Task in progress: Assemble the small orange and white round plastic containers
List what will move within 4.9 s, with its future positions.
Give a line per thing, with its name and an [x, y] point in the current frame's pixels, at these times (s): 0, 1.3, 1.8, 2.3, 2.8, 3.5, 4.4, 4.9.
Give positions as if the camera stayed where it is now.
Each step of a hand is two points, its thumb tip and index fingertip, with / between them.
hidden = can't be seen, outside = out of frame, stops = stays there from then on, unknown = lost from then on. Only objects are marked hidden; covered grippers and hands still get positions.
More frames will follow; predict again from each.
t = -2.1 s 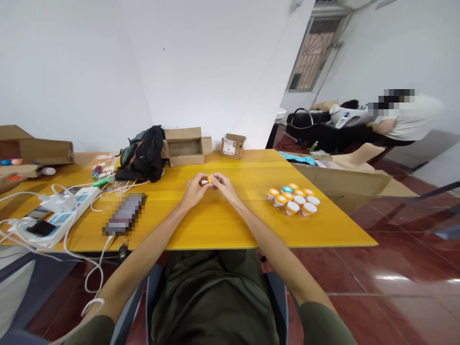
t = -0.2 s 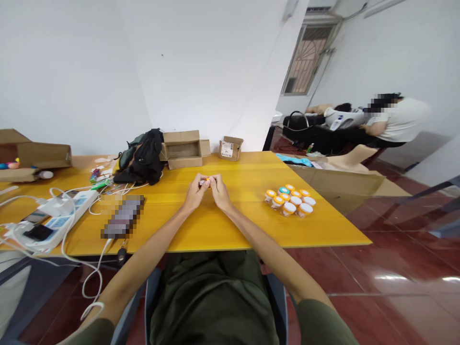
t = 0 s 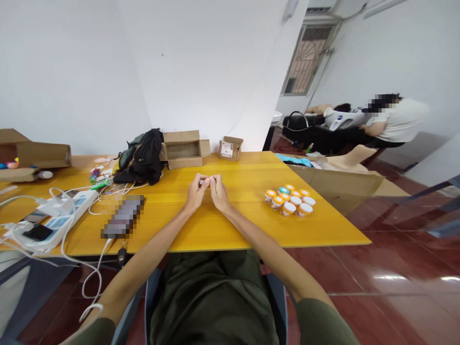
left hand: [210, 179]/[208, 183] [209, 173]/[205, 186] [215, 177]/[212, 183] [209, 171]/[204, 184] [217, 183]/[215, 179] [216, 185]/[214, 184] [215, 186]/[214, 182] [217, 190]/[217, 187]
right hand: [208, 178]/[209, 183] [212, 177]/[212, 183] [212, 177]/[215, 183] [208, 176]/[212, 181] [214, 172]/[215, 181] [210, 173]/[215, 187] [211, 174]/[213, 188] [210, 172]/[217, 190]

